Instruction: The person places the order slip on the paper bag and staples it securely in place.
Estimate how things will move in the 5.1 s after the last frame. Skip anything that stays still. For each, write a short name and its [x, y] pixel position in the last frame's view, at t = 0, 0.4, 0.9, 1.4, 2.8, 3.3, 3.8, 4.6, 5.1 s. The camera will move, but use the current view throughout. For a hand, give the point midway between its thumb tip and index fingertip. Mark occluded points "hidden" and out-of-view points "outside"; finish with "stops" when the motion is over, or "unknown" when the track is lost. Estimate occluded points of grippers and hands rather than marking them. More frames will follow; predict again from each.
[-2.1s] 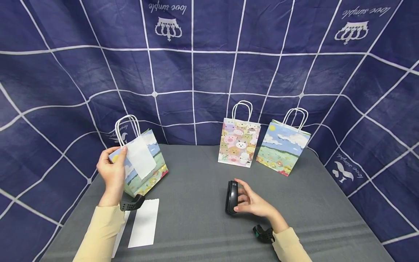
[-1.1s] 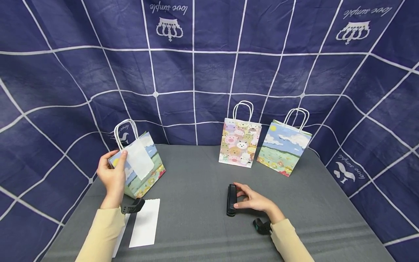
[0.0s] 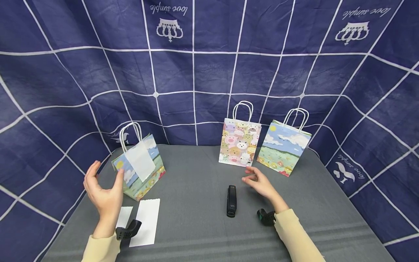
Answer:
pink animal-print paper bag: [240, 143] [240, 143] [240, 143] [240, 143] [239, 144] [238, 144] [228, 146] [211, 156] [205, 167]
white order slip: [146, 222] [146, 222] [146, 222] [146, 222] [147, 224] [145, 220] [156, 207] [181, 183] [189, 180]
left hand: [104, 168] [117, 186] [139, 203] [140, 210] [139, 212] [132, 207] [147, 198] [173, 176] [180, 173]
right hand: [243, 174] [251, 164] [254, 156] [253, 154] [252, 155] [252, 155] [243, 157] [228, 168] [222, 178]

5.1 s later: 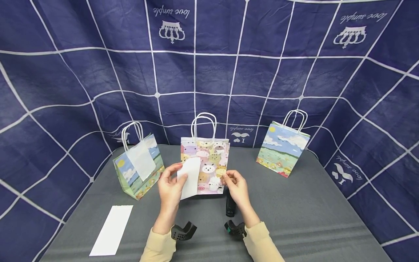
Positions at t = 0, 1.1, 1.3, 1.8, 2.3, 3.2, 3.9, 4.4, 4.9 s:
pink animal-print paper bag: [205, 166] [204, 180] [204, 180] [203, 180] [204, 181] [203, 191] [204, 194] [200, 193] [199, 192]
white order slip: [189, 178] [194, 176] [196, 177] [198, 177] [202, 180] [202, 184] [202, 186] [198, 185] [197, 184]
left hand: [180, 172] [185, 176] [188, 177] [190, 176] [190, 176] [188, 176] [190, 181] [186, 179] [185, 178]
right hand: [222, 177] [223, 184] [225, 171] [214, 161] [210, 163] [211, 173] [225, 172] [235, 176] [229, 191]

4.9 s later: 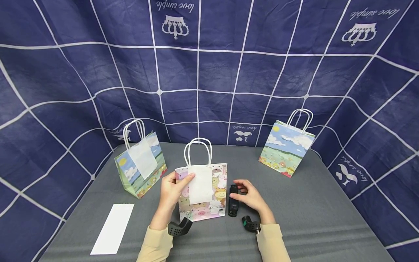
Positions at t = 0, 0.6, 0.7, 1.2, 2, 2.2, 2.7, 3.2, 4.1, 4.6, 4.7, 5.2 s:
black stapler: [233, 200] [235, 198] [236, 195] [240, 187] [241, 167] [234, 167] [216, 162] [209, 158] [208, 161] [208, 165] [207, 165] [206, 168]
pink animal-print paper bag: [202, 192] [202, 192] [202, 192] [203, 193] [203, 193] [203, 193] [203, 194] [204, 194] [205, 196] [204, 200] [204, 201] [203, 204]
white order slip: [200, 184] [200, 184] [201, 184] [201, 185] [202, 185] [202, 185] [202, 187] [203, 187] [203, 188] [203, 194] [203, 196] [202, 198]
left hand: [187, 178] [188, 179] [188, 178] [188, 179] [189, 179] [188, 180] [190, 180] [188, 184] [190, 183] [192, 180] [193, 180] [196, 183]
right hand: [231, 191] [233, 192] [234, 191] [239, 183] [240, 163] [231, 160] [213, 158] [204, 155] [202, 157] [202, 161] [202, 162] [200, 166]

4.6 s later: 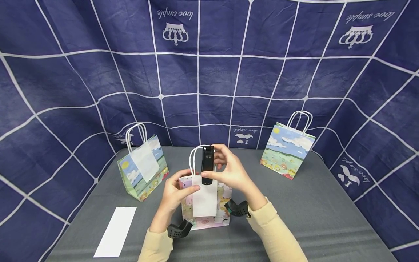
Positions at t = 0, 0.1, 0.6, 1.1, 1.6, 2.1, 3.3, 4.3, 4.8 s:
black stapler: [208, 165] [207, 166] [205, 169] [205, 169] [205, 169] [204, 168] [215, 162] [233, 162] [235, 173]
pink animal-print paper bag: [206, 202] [206, 202] [204, 205] [204, 205] [204, 205] [204, 205] [204, 201] [199, 184] [189, 165]
white order slip: [204, 196] [204, 197] [203, 200] [203, 199] [203, 200] [203, 205] [203, 196] [199, 178] [189, 160]
left hand: [193, 181] [195, 182] [197, 184] [197, 184] [198, 184] [197, 185] [186, 184] [176, 170] [166, 155]
right hand: [203, 162] [203, 164] [200, 167] [212, 162] [206, 183] [205, 184] [215, 165] [232, 167] [241, 172]

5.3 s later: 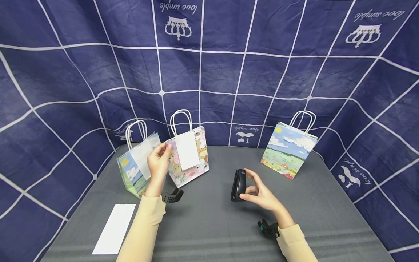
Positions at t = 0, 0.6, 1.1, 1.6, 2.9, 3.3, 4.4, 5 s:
black stapler: [238, 186] [238, 194] [238, 193] [239, 197] stops
white order slip: [115, 229] [115, 229] [115, 229] [115, 229] [115, 229] [115, 229] [126, 231] [134, 234]
left hand: [165, 146] [165, 144] [163, 142] [160, 151] [115, 198] [116, 210] [114, 215] [125, 209]
right hand: [242, 184] [239, 193] [239, 191] [241, 190] [292, 161] [305, 157] stops

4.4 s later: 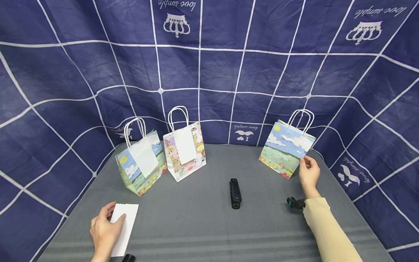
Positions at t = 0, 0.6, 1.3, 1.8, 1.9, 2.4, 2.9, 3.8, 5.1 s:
white order slip: [123, 229] [131, 231] [162, 198] [189, 191] [193, 188] [203, 186] [204, 186] [207, 188] [213, 187]
landscape-print paper bag: [287, 149] [284, 150] [267, 145] [248, 143] [244, 144] [223, 160] [210, 177] [210, 188] [211, 192]
left hand: [113, 213] [124, 207] [149, 187] [178, 178] [183, 176] [191, 173] [191, 175] [195, 173] [196, 173]
right hand: [305, 158] [304, 156] [287, 151] [269, 149] [265, 150] [245, 161] [232, 176] [225, 182] [223, 180]

